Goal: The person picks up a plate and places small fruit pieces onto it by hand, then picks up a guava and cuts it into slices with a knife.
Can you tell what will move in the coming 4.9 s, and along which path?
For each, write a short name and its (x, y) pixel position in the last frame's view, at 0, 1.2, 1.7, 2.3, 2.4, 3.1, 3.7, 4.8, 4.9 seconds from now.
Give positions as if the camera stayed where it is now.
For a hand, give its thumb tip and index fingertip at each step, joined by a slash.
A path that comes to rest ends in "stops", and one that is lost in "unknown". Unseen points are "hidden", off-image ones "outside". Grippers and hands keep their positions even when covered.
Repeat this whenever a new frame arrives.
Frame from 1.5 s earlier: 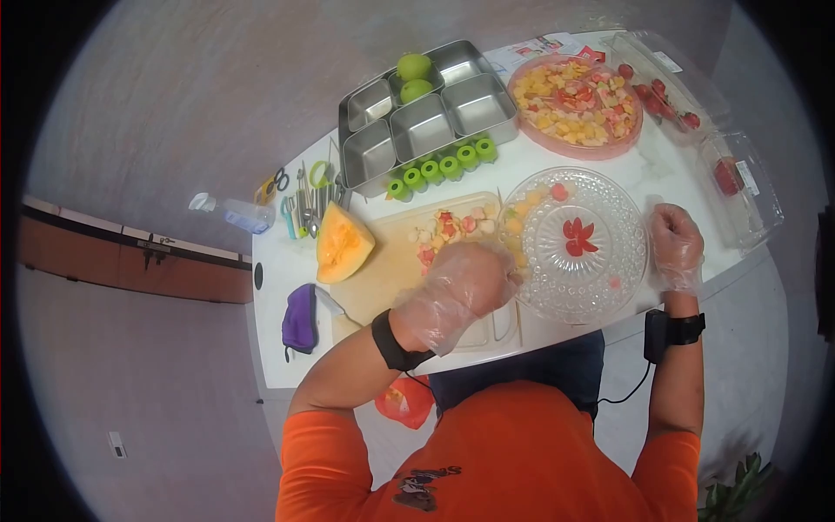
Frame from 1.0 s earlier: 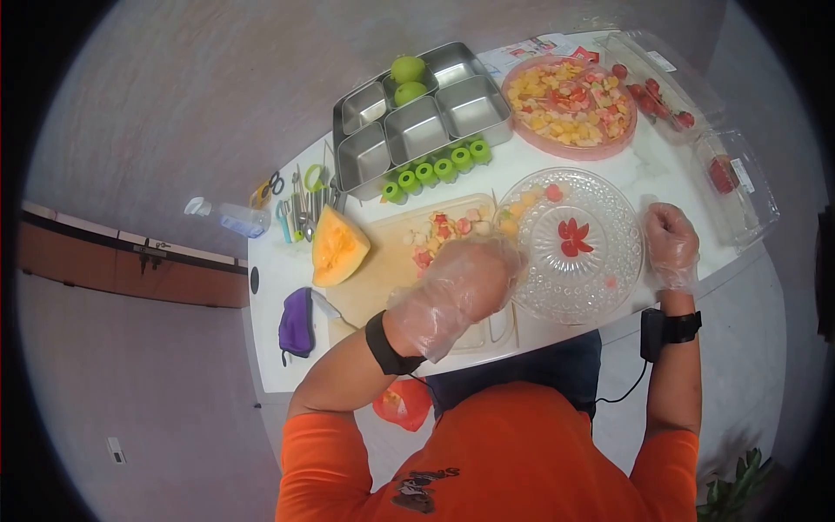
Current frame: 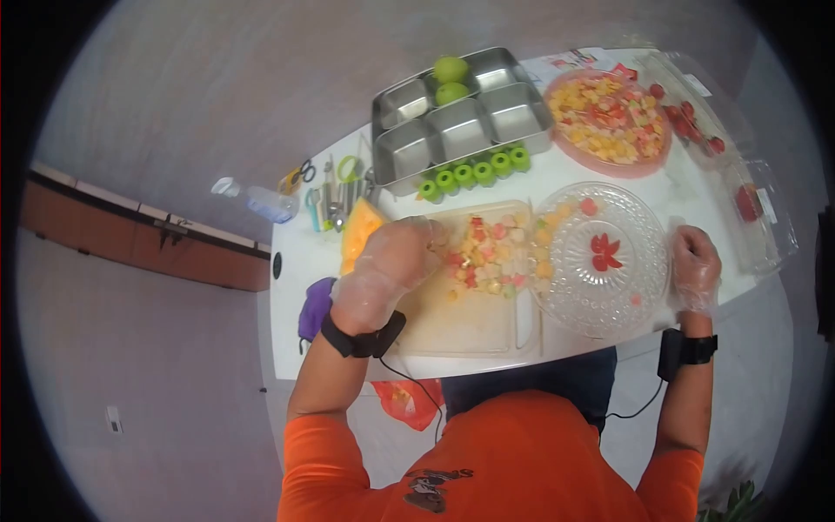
yellow flower-shaped melon piece: hidden hidden (557, 317) (553, 322) (560, 317) (550, 302) stops
red-orange star-shaped fruit piece: hidden (454, 261) (544, 317) (531, 335) (528, 332) (525, 330) (532, 339) hidden hidden
left hand: (437, 253)/(443, 236) (463, 268)/(452, 260) (543, 330)/(547, 321) (519, 349)/(527, 340) (518, 344)/(525, 337) (516, 342)/(521, 334) (524, 351)/(528, 346) (524, 344)/(519, 338) (523, 343)/(519, 338)
right hand: (681, 236)/(681, 228) (681, 237)/(681, 229) (669, 295)/(675, 263) (556, 324)/(552, 293) (566, 314)/(563, 285) (562, 296)/(558, 269) (563, 302)/(561, 277) (570, 317)/(569, 314) (565, 314)/(565, 310)

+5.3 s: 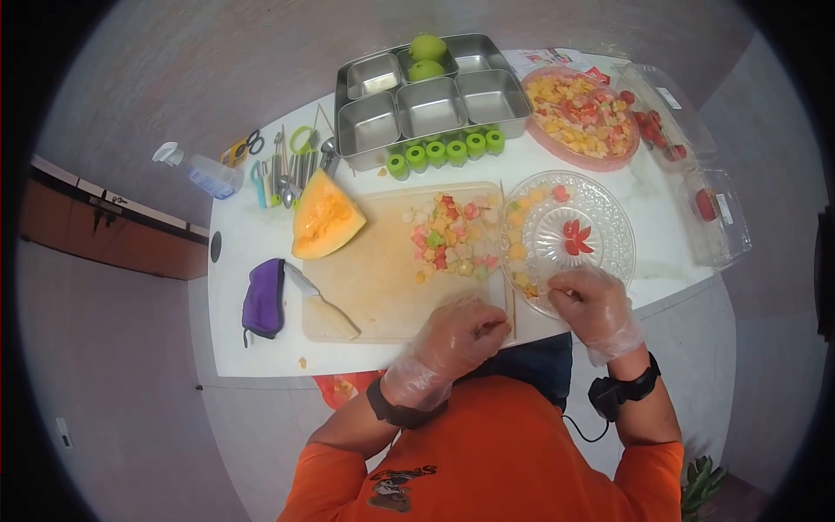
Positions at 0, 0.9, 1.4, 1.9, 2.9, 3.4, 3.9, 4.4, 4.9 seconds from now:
pale yellow melon piece: hidden hidden hidden hidden (609, 193) (579, 194) stops
small orange melon piece: hidden hidden hidden (421, 242) (464, 279) (461, 282) (492, 296) (525, 326) (533, 317)
left hand: (505, 326)/(501, 320) (436, 228)/(453, 203) (438, 234)/(450, 217) (430, 253)/(432, 237) (462, 287)/(468, 270) (461, 289)/(467, 274) (493, 306)/(495, 295) (520, 338)/(524, 327) (529, 331)/(532, 316)
right hand: (561, 292)/(557, 286) (667, 250)/(666, 245) (663, 250)/(663, 246) (686, 256)/(687, 247) (611, 194)/(613, 195) (594, 189)/(599, 191) (559, 276)/(561, 257) (545, 333)/(540, 326) (554, 324)/(552, 319)

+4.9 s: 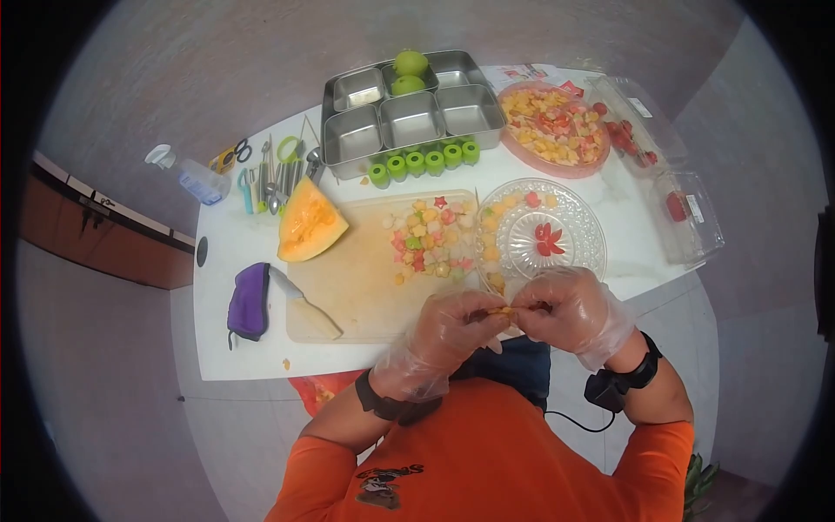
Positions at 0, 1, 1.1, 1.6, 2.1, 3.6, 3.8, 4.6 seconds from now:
small orange melon piece: (506, 311) (562, 205) stops
small yellow melon piece: hidden hidden hidden (510, 328) hidden (552, 191) stops
left hand: (504, 324)/(506, 310) (463, 307)/(468, 292) (463, 307)/(468, 292) (508, 337)/(512, 326) (485, 327)/(483, 323) (417, 266)/(414, 246) (417, 223)/(426, 196) (447, 223)/(449, 213)
right hand: (526, 315)/(525, 310) (574, 200)/(586, 201) (581, 197)/(591, 199) (526, 334)/(529, 323) (568, 224)/(570, 227) (632, 232)/(628, 239) (634, 245)/(630, 251) (629, 248)/(627, 250)

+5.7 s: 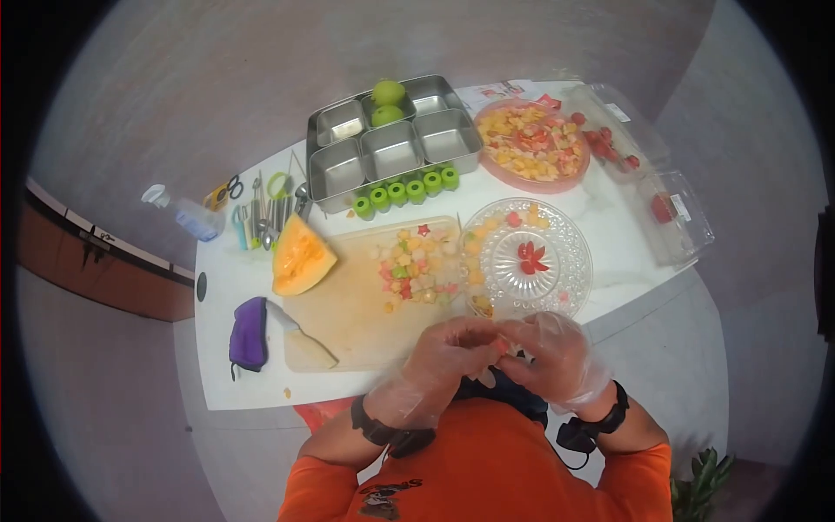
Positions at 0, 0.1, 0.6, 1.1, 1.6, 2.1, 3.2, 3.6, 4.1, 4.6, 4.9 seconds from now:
small pink fruit piece: (502, 345) (499, 345) (570, 217) (547, 209) stops
small whitish fruit piece: hidden hidden hidden hidden hidden hidden (405, 262) (482, 314) (545, 285) (549, 252) (551, 237)
left hand: (495, 350)/(500, 332) (493, 352)/(497, 331) (463, 346)/(462, 327) (461, 346)/(461, 334) (451, 342)/(448, 327) (437, 253)/(443, 233) (399, 276)/(408, 256) (477, 339)/(482, 300) (465, 351)/(467, 320) (437, 351)/(436, 330) (437, 349)/(437, 331)
right hand: (505, 356)/(504, 331) (505, 352)/(503, 335) (570, 223)/(575, 214) (548, 213)/(550, 203) (594, 214)/(597, 214) (619, 238)/(617, 243) (634, 238)/(628, 239) (532, 335)/(530, 315) (550, 283)/(551, 283) (561, 215)/(567, 214) (563, 210)/(571, 208)

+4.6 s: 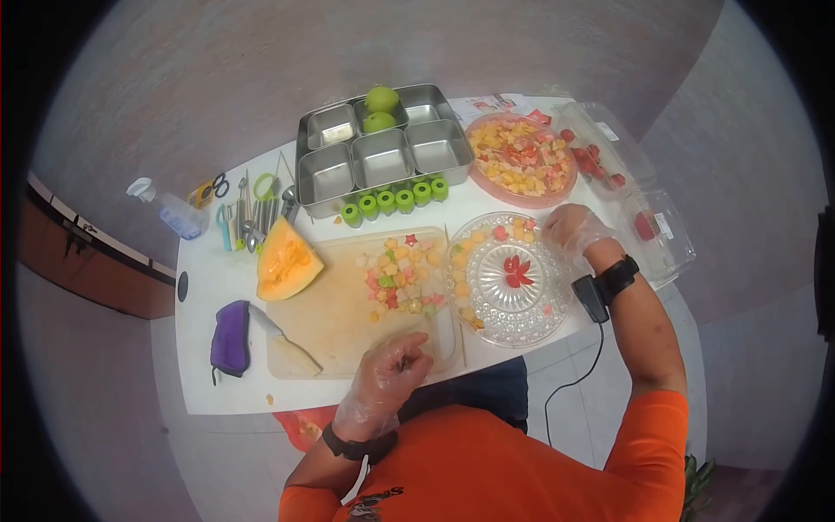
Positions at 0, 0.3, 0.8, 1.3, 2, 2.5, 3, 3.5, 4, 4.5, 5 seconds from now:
small whitish fruit piece: (536, 267) (537, 251) (539, 231) hidden hidden hidden hidden hidden hidden hidden hidden
yellow-orange melon piece: hidden hidden hidden hidden hidden (439, 335) (563, 236) (541, 237) stops
cream-colored fruit piece: hidden hidden hidden hidden hidden (437, 336) (430, 335) (429, 338) (429, 339) (431, 340) (478, 340)
left hand: (423, 360)/(423, 340) (424, 359)/(424, 341) (424, 361)/(424, 345) (427, 362)/(425, 347) (426, 364)/(423, 351) (431, 351)/(426, 325) (428, 342)/(425, 330) (427, 345)/(424, 334) (428, 346)/(424, 335) (428, 347)/(425, 336) (472, 345)/(477, 332)
right hand: (547, 230)/(553, 229) (549, 225)/(557, 223) (546, 234)/(560, 230) (452, 243)/(453, 229) (436, 257)/(442, 252) (453, 344)/(455, 334) (564, 241)/(568, 236) (551, 239)/(553, 239) (550, 233)/(557, 233) (563, 223)/(569, 222) (494, 355)/(498, 343)

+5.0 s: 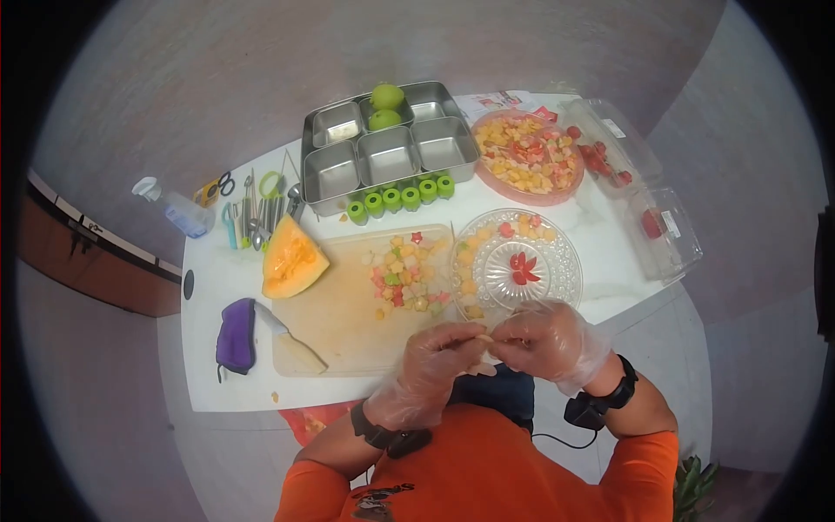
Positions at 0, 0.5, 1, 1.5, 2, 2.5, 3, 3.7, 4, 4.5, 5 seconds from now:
cream-colored fruit piece: (484, 338) (497, 290) (507, 249) (514, 215) stops
left hand: (478, 344)/(483, 331) (446, 335)/(443, 319) (444, 342)/(441, 326) (413, 311)/(411, 297) (406, 247)/(408, 237) (412, 244)/(414, 238) (425, 240)/(419, 239) (501, 209)/(490, 209) (499, 212)/(485, 205) (400, 242)/(403, 225) (410, 248)/(414, 239)
right hand: (500, 354)/(504, 342) (521, 220)/(528, 222) (526, 208)/(533, 203) (608, 196)/(603, 209) (624, 221)/(618, 232) stops

